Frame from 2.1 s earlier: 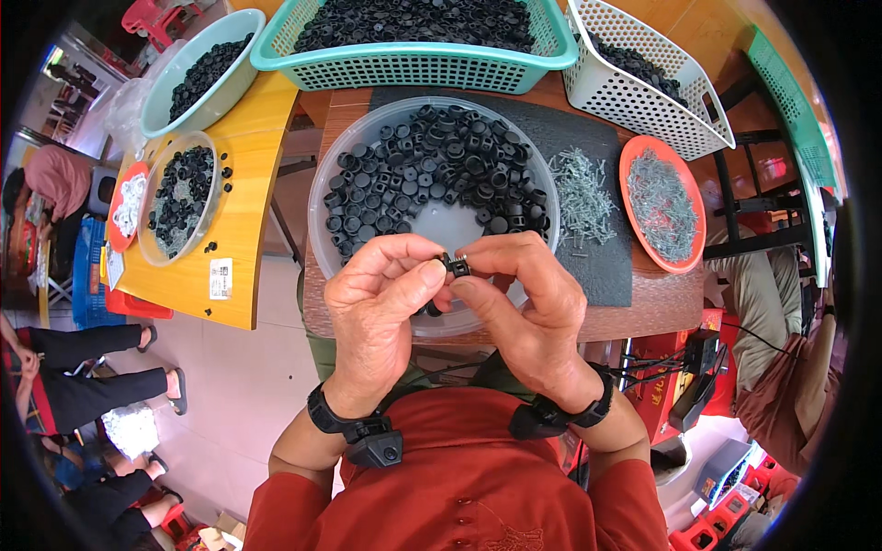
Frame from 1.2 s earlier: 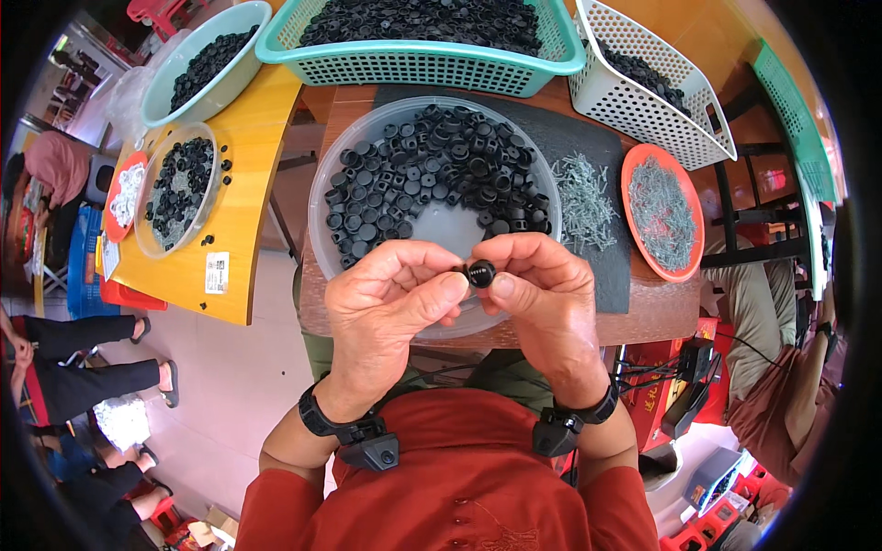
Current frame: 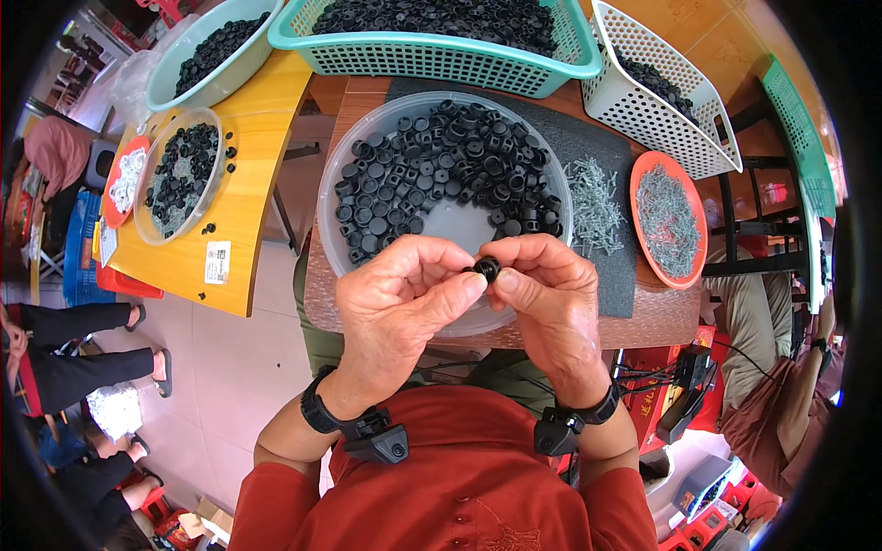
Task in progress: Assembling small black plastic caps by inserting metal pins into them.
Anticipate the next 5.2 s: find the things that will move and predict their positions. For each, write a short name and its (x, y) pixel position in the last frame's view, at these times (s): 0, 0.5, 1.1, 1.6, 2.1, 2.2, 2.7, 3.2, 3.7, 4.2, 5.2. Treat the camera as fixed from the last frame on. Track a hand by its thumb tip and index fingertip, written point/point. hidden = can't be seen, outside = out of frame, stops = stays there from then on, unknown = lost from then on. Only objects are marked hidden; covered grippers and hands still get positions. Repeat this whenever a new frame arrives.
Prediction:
black plastic cap: (487, 269) (492, 273) (491, 270) (485, 271) (481, 278) (480, 279) (482, 279) (484, 286) (484, 283) (492, 294) (493, 297)
left hand: (478, 283)/(467, 258) (474, 294)/(467, 263) (472, 292)/(466, 266) (474, 293)/(466, 262) (479, 304)/(471, 256) (477, 303)/(469, 255) (484, 302)/(481, 260) (486, 303)/(480, 266) (492, 298)/(485, 265) (495, 315)/(481, 290) (491, 313)/(495, 279)
right hand: (495, 277)/(494, 246) (503, 281)/(506, 254) (504, 277)/(502, 252) (496, 279)/(498, 256) (494, 284)/(497, 261) (493, 286)/(494, 264) (493, 286)/(491, 269) (495, 289)/(495, 274) (496, 292)/(496, 276) (500, 302)/(504, 281) (503, 318)/(510, 281)

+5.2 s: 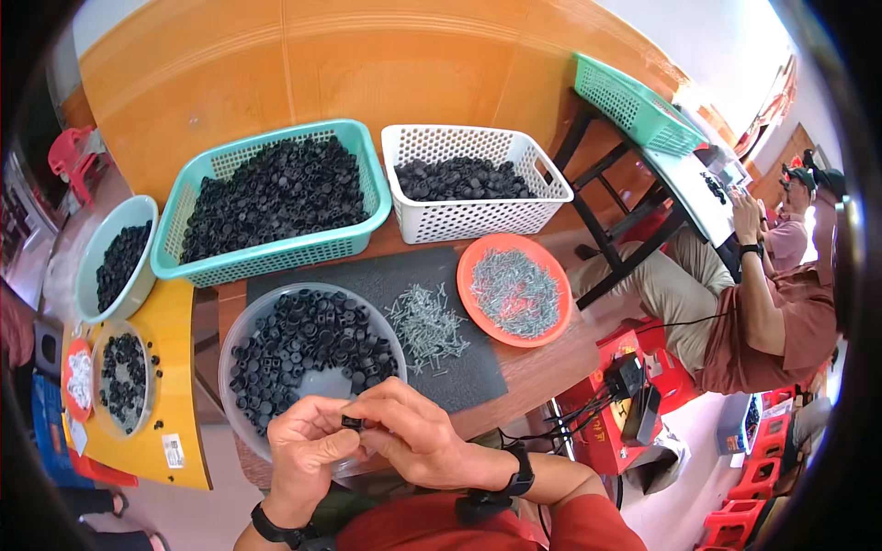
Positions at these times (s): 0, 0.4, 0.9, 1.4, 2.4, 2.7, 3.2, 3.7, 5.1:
black plastic cap: (353, 422) (488, 195) hidden hidden hidden hidden hidden hidden hidden
small black plastic plug: hidden hidden hidden hidden (355, 409) (339, 410) (355, 413) (353, 417) (324, 404)
small metal pin: hidden hidden hidden hidden hidden hidden hidden (366, 416) (334, 402)
left hand: (357, 433)/(355, 408) (327, 393)/(324, 370) (340, 379)/(353, 352) (347, 376)/(349, 358) (360, 416)/(354, 395) (338, 415)/(332, 393) (346, 417)/(348, 399) (350, 424)/(345, 405) (322, 412)/(316, 395)
right hand: (368, 433)/(354, 409) (494, 207)/(493, 192) (493, 249)/(489, 231) (478, 312)/(468, 301) (379, 415)/(369, 405) (449, 382)/(441, 371) (467, 356)/(467, 356) (387, 416)/(381, 409) (383, 375)/(372, 367)

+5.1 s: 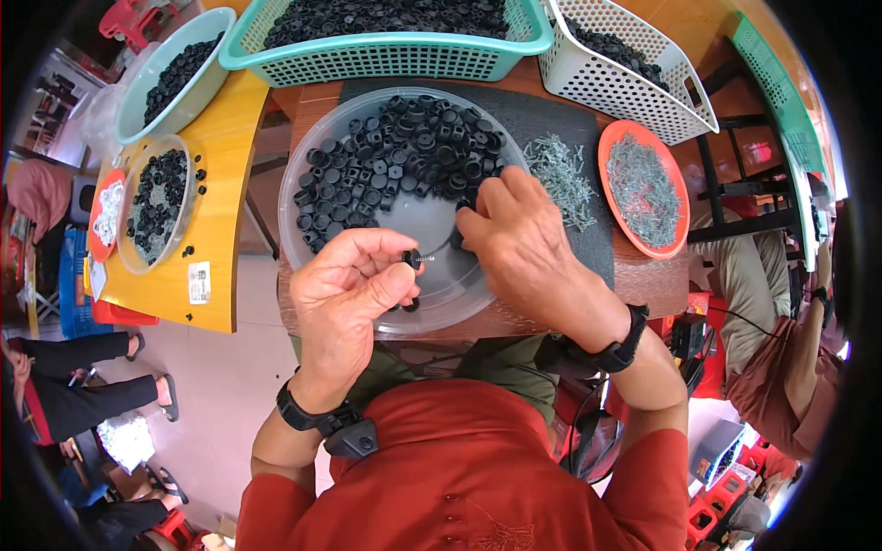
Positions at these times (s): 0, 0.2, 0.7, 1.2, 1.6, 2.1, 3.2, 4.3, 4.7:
black plastic cap: hidden hidden (453, 245) (454, 256) (451, 255) (447, 257) (444, 270) (440, 281) (443, 273)
left hand: (409, 267)/(404, 244) (410, 267)/(406, 244) (418, 263)/(413, 239) (433, 277)/(418, 248) (430, 283)/(420, 253) (432, 281)/(420, 254) (445, 298)/(437, 250) (453, 305)/(432, 271) (453, 292)/(425, 269)
right hand: (484, 238)/(477, 224) (482, 239)/(480, 230) (463, 265)/(460, 227) (463, 275)/(460, 230) (461, 273)/(458, 230) (457, 273)/(455, 231) (457, 270)/(456, 252) (455, 285)/(452, 270) (455, 277)/(453, 262)

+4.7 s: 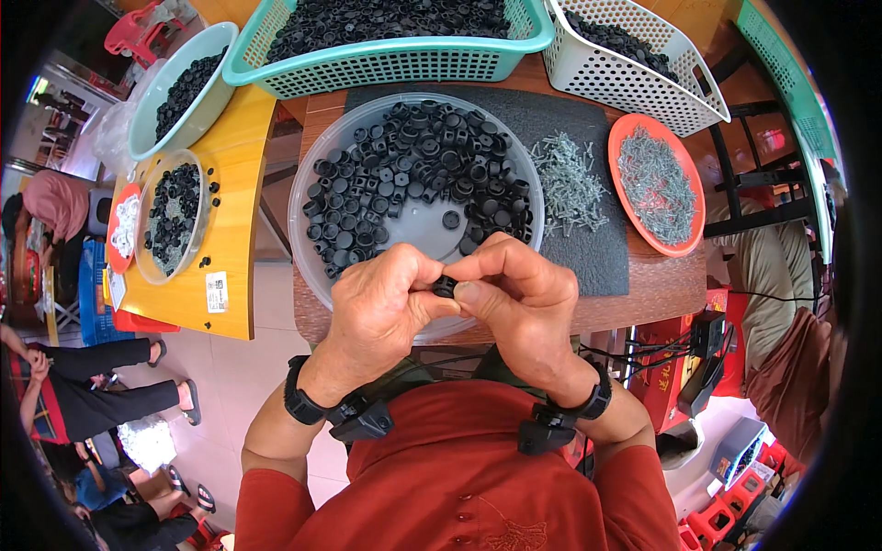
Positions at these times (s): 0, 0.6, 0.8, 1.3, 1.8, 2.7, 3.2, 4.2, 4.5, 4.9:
black plastic cap: (445, 287) (483, 262) (629, 110) hidden hidden hidden hidden hidden hidden hidden
left hand: (456, 304)/(427, 283) (455, 288)/(458, 242) (406, 258)/(404, 224) (437, 253)/(452, 228) (432, 257)/(447, 235) (458, 259)/(469, 244) (447, 282)/(444, 249) (442, 277)/(446, 256) (440, 282)/(441, 265) (442, 285)/(440, 269)
right hand: (457, 290)/(454, 275) (500, 274)/(502, 244) (630, 129)/(636, 108) (681, 95)/(686, 68) (649, 174)/(651, 156) (618, 224)/(618, 209) (504, 280)/(504, 262) (482, 284)/(472, 266) (478, 285)/(484, 267) (583, 245)/(577, 232)

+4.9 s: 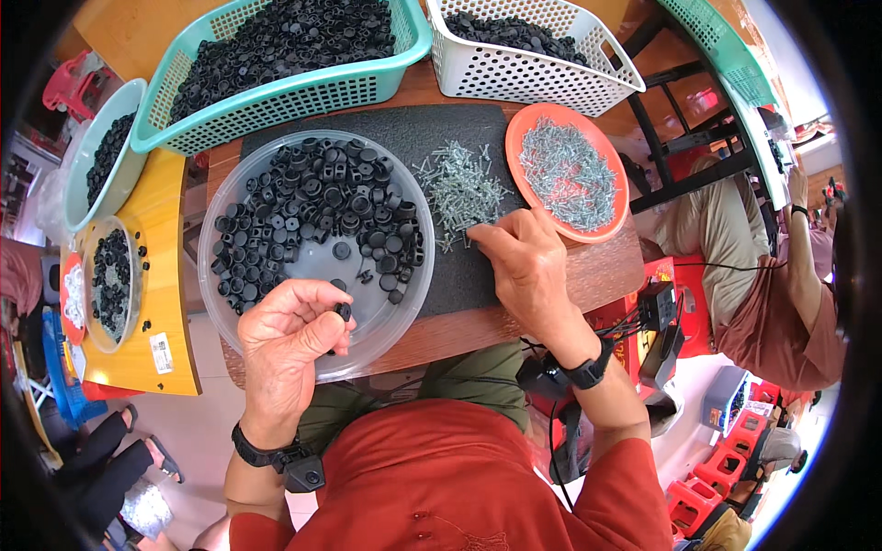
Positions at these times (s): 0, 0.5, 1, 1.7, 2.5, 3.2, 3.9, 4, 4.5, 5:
small black plastic plug: (342, 311) (340, 312) (344, 312) (344, 317) (347, 317) (290, 305) (294, 306) (302, 310) (312, 325) (323, 328)
small metal pin: hidden hidden hidden (357, 318) (357, 318) (305, 301) (309, 302) (315, 310) (326, 322) hidden
black plastic cap: hidden hidden hidden hidden hidden (368, 245) (334, 297) (334, 305) (350, 312) (353, 313)
left hand: (337, 317)/(339, 300) (336, 318)/(337, 301) (336, 319)/(341, 299) (336, 324)/(343, 301) (341, 325)/(344, 300) (285, 313)/(290, 295) (290, 311)/(291, 292) (295, 320)/(298, 295) (307, 338)/(309, 310) (327, 344)/(314, 316)
right hand: (494, 246)/(484, 235) (483, 258)/(482, 247) (493, 255)/(491, 251) (377, 320)/(373, 311) (371, 319)/(371, 311) (391, 260)/(381, 239) (353, 314)/(334, 289) (348, 321)/(336, 293) (361, 330)/(351, 294) (364, 323)/(353, 287)

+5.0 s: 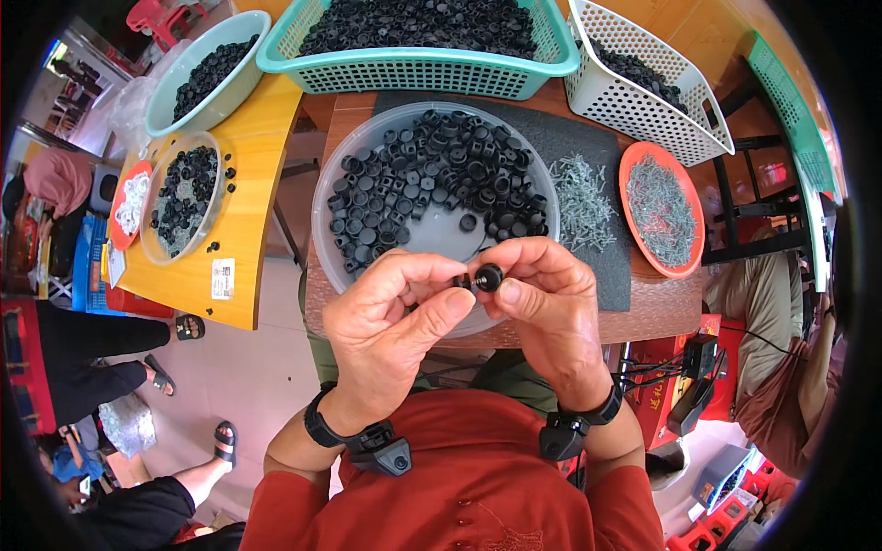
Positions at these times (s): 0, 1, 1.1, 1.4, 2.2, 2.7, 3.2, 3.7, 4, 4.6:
black plastic cap: (488, 277) (475, 283) (474, 283) (473, 285) (478, 287) (477, 292) (482, 290) (479, 305) (488, 297) (625, 175)
left hand: (462, 299)/(457, 269) (471, 302)/(459, 269) (472, 302)/(460, 267) (473, 306)/(466, 262) (474, 309)/(466, 264) (484, 313)/(475, 265) (488, 308)/(480, 274) (485, 322)/(468, 290) (498, 317)/(465, 286) (462, 263)/(459, 237)
right hand: (497, 289)/(494, 253) (486, 295)/(488, 264) (486, 295)/(488, 266) (486, 301)/(487, 270) (487, 297)/(490, 275) (488, 302)/(488, 279) (490, 301)/(491, 279) (487, 313)/(490, 295) (501, 301)/(502, 284) (623, 200)/(636, 179)

